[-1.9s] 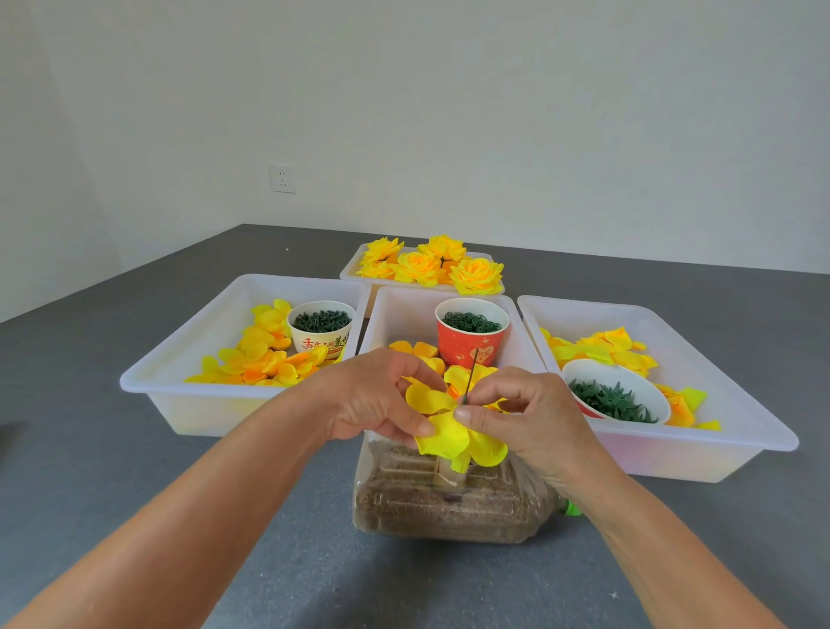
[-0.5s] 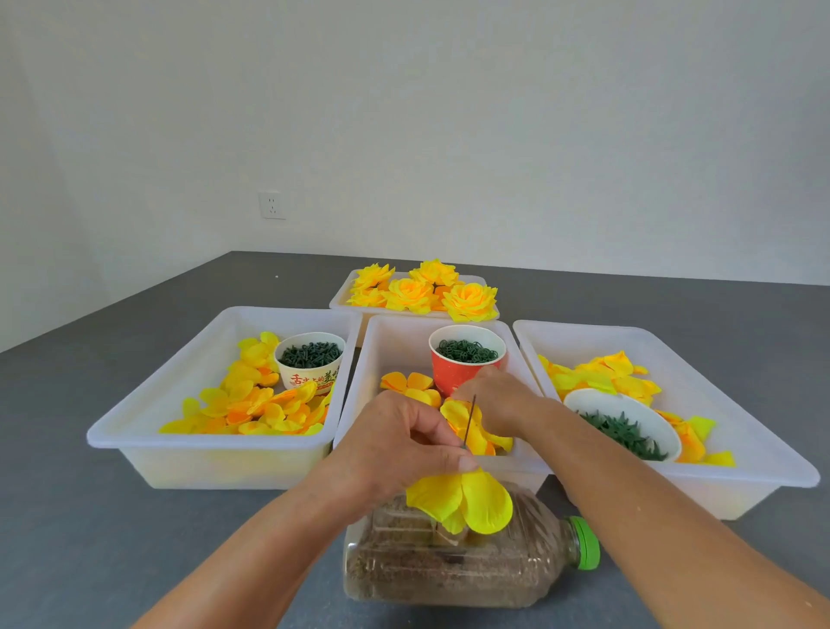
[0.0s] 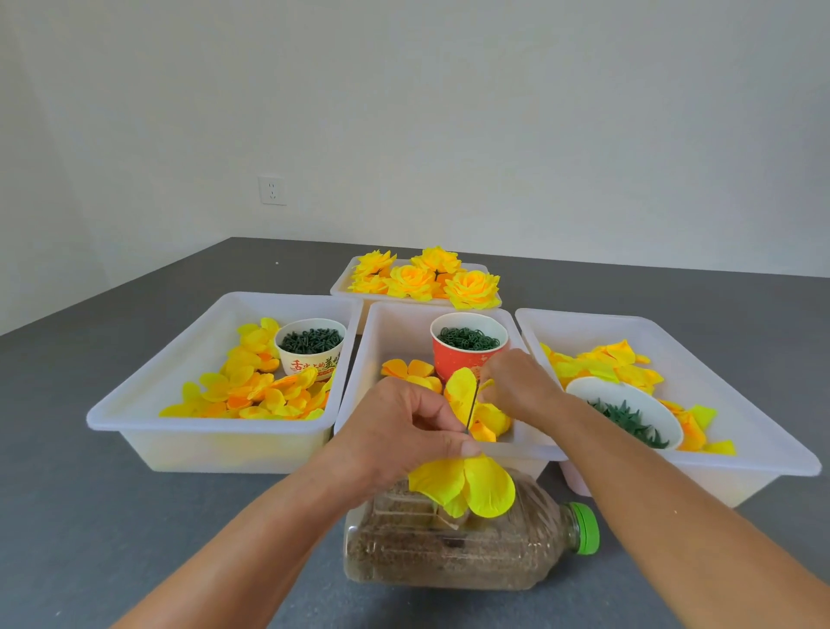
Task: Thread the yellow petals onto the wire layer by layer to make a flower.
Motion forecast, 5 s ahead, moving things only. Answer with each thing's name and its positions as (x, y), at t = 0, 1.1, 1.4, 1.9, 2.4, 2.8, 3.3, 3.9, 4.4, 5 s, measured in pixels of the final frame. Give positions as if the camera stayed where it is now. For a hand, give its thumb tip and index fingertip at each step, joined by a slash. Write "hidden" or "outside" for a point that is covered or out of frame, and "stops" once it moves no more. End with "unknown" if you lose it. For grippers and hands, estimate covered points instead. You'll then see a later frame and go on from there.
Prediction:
yellow fabric petal layer: (469, 399) (465, 367) (467, 365) (451, 374) (444, 383) (446, 379) (458, 396) (455, 377) (464, 375) (471, 371)
left hand: (482, 450)/(472, 448) (433, 390)/(443, 353) (445, 361)/(454, 372) (438, 354)/(428, 374) (423, 372)/(422, 383) (431, 357)/(437, 364) (444, 375)/(440, 364) (428, 360)/(423, 362) (451, 389)/(446, 365) (442, 383)/(442, 372)
right hand: (481, 393)/(487, 389) (464, 365)/(477, 375) (463, 366)/(469, 376) (477, 351)/(466, 322) (441, 383)/(441, 373) (450, 366)/(448, 353) (449, 374)/(460, 381) (463, 358)/(463, 367) (466, 355)/(466, 366) (499, 359)/(495, 366)

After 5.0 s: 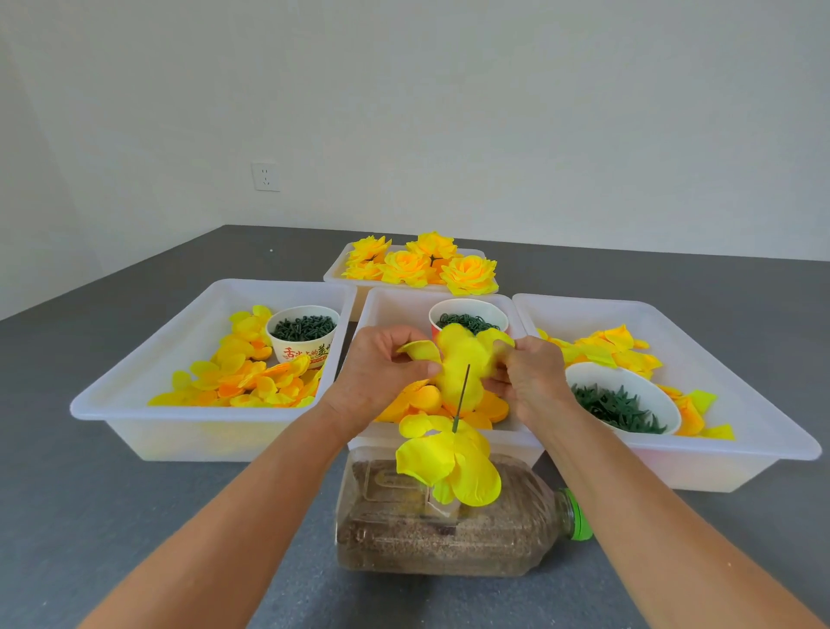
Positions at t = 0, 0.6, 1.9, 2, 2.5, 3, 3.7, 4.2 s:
yellow fabric petal layer: (447, 459) (447, 459) (451, 468) (443, 462) (447, 457) (459, 428) (454, 417) (456, 415)
yellow fabric petal layer: (466, 357) (477, 344) hidden hidden hidden hidden hidden hidden
yellow fabric petal layer: (438, 364) (417, 359) hidden hidden hidden hidden hidden hidden
left hand: (435, 368)/(434, 357) (413, 340)/(391, 358) (415, 454)/(410, 456) (418, 455)/(407, 457) (423, 467)/(422, 452) (443, 411)/(452, 405) (465, 446)/(449, 425) (458, 439)/(454, 448)
right hand: (494, 345)/(490, 351) (486, 337)/(491, 334) (434, 497)/(432, 448) (436, 490)/(425, 446) (440, 476)/(444, 435) (480, 461)/(465, 435) (467, 436)/(456, 433) (483, 431)/(465, 419)

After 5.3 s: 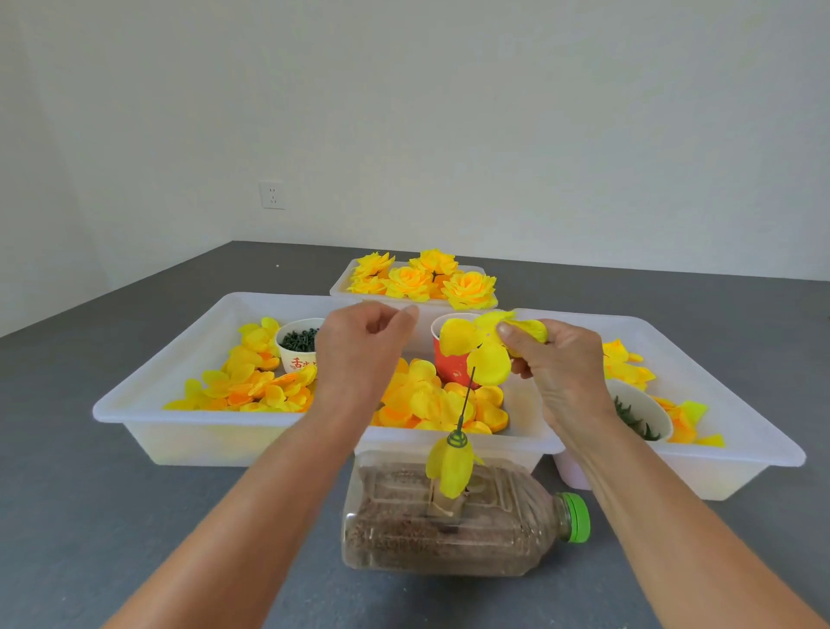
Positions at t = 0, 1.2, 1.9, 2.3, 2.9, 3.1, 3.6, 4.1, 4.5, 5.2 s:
yellow fabric petal layer: (486, 341) (451, 347) (405, 339) (417, 358) hidden hidden hidden hidden hidden hidden
yellow fabric petal layer: hidden hidden hidden (469, 360) (474, 347) (467, 346) (460, 326) (448, 318) (463, 313) (478, 301)
left hand: (412, 303)/(414, 330) (428, 333)/(428, 344) (374, 348)/(374, 327) (380, 358)/(374, 326) (459, 321)/(447, 309) (456, 346)/(452, 338) (415, 300)/(418, 299) (440, 318)/(433, 302) (450, 325)/(445, 299) (416, 314)/(418, 303)
right hand: (496, 323)/(504, 347) (472, 335)/(468, 340) (463, 409)/(463, 409) (487, 358)/(510, 368) (490, 344)/(495, 339) (478, 338)/(481, 331) (493, 325)/(484, 319) (501, 333)/(492, 310) (468, 317)/(475, 302) (486, 308)/(492, 311)

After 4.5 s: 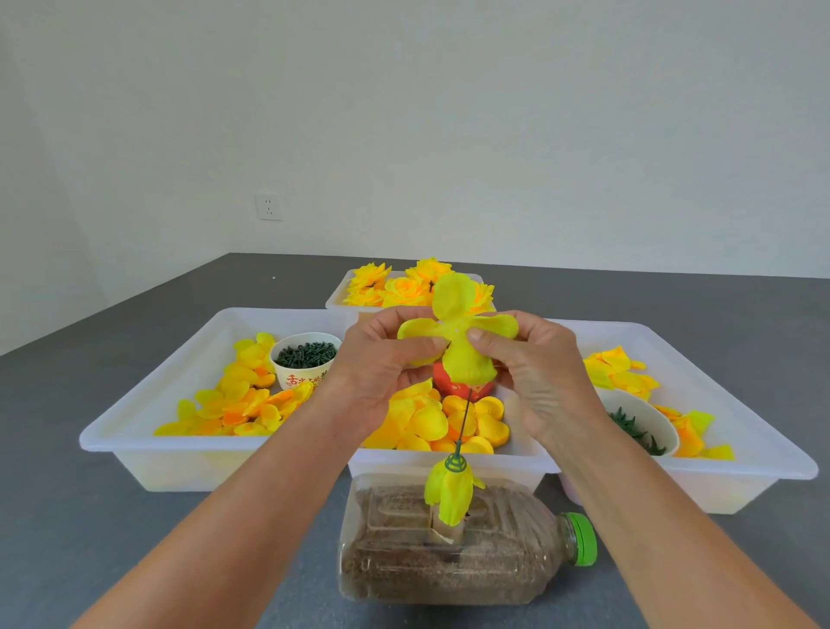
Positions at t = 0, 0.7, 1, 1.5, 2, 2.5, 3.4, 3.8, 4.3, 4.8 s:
yellow fabric petal layer: (458, 329) (473, 319) (461, 363) (463, 357) (477, 396) (471, 396) (473, 397) (469, 404) (464, 422) (469, 431)
left hand: (446, 342)/(439, 316) (410, 331)/(412, 320) (455, 345)/(459, 341) (452, 352)/(456, 333) (466, 380)/(461, 376) (469, 393)/(470, 379) (472, 390)/(478, 383) (464, 399)/(473, 387) (458, 412)/(461, 401) (462, 421)/(468, 408)
right hand: (464, 333)/(470, 318) (482, 325)/(487, 329) (494, 348)/(485, 343) (469, 364)/(469, 321) (484, 402)/(471, 380) (482, 407)/(455, 382) (466, 395)/(456, 376) (464, 401)/(455, 394) (465, 427)/(456, 404) (466, 429)/(454, 410)

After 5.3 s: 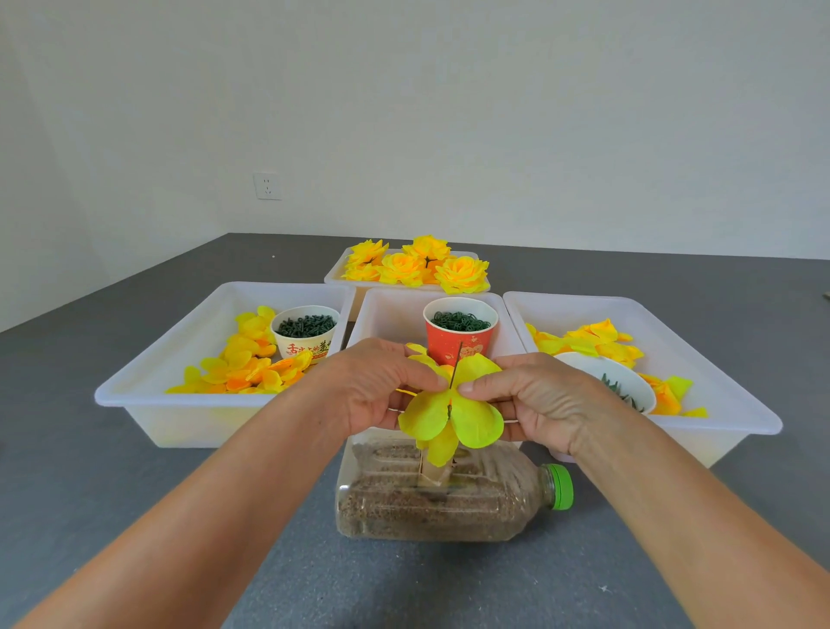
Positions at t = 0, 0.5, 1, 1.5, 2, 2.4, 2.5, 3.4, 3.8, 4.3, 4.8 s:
yellow fabric petal layer: (453, 399) (449, 401) (445, 414) (451, 419) (452, 425) stops
yellow fabric petal layer: hidden hidden hidden hidden hidden hidden hidden hidden (428, 352) (456, 334) (447, 325)
left hand: (445, 387)/(449, 374) (443, 394)/(447, 374) (437, 409)/(445, 389) (441, 411)/(450, 380) (454, 410)/(446, 402) stops
right hand: (454, 396)/(449, 382) (450, 399)/(441, 382) (448, 414)/(438, 396) (447, 416)/(437, 397) (455, 419)/(444, 406) (449, 383)/(446, 376) (444, 387)/(438, 381) (412, 385)/(437, 370) (444, 360)/(470, 367) (455, 361)/(466, 357) (397, 384)/(400, 363)

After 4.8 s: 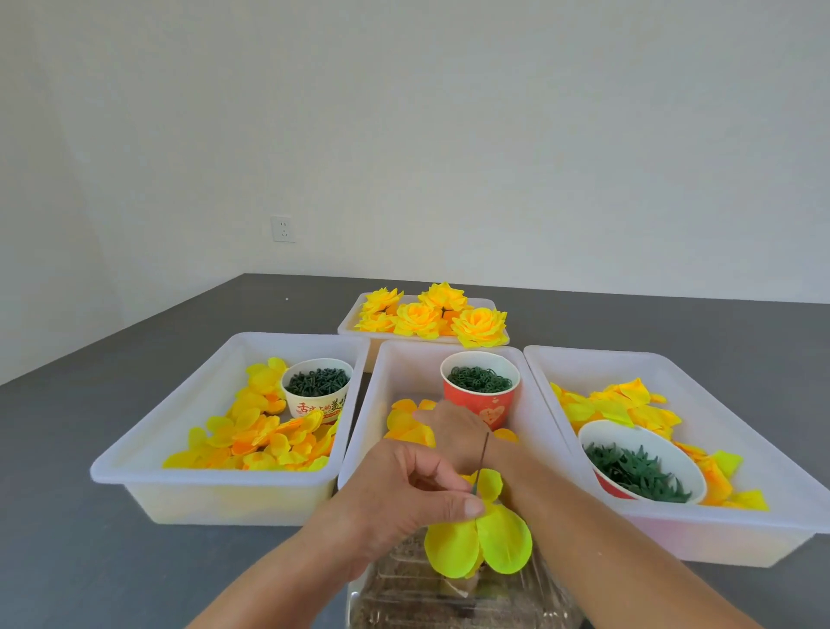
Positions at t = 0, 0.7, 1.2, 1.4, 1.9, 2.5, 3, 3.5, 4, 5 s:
yellow fabric petal layer: (479, 530) (478, 530) (478, 532) (478, 532) (479, 531) (480, 535) (480, 533) (480, 533) (479, 531) (473, 548)
yellow fabric petal layer: (467, 389) (454, 377) (485, 389) (485, 400) (485, 415) (494, 422) (493, 413) (489, 435) (485, 447) (474, 500)
right hand: (413, 452)/(416, 426) (466, 393)/(465, 377) (483, 413)/(479, 396) (485, 412)/(472, 398) (472, 413)/(460, 409) (492, 416)/(491, 408) (492, 429)/(487, 422) (489, 441)/(480, 424) (509, 437)/(499, 422) (509, 473)/(486, 480)

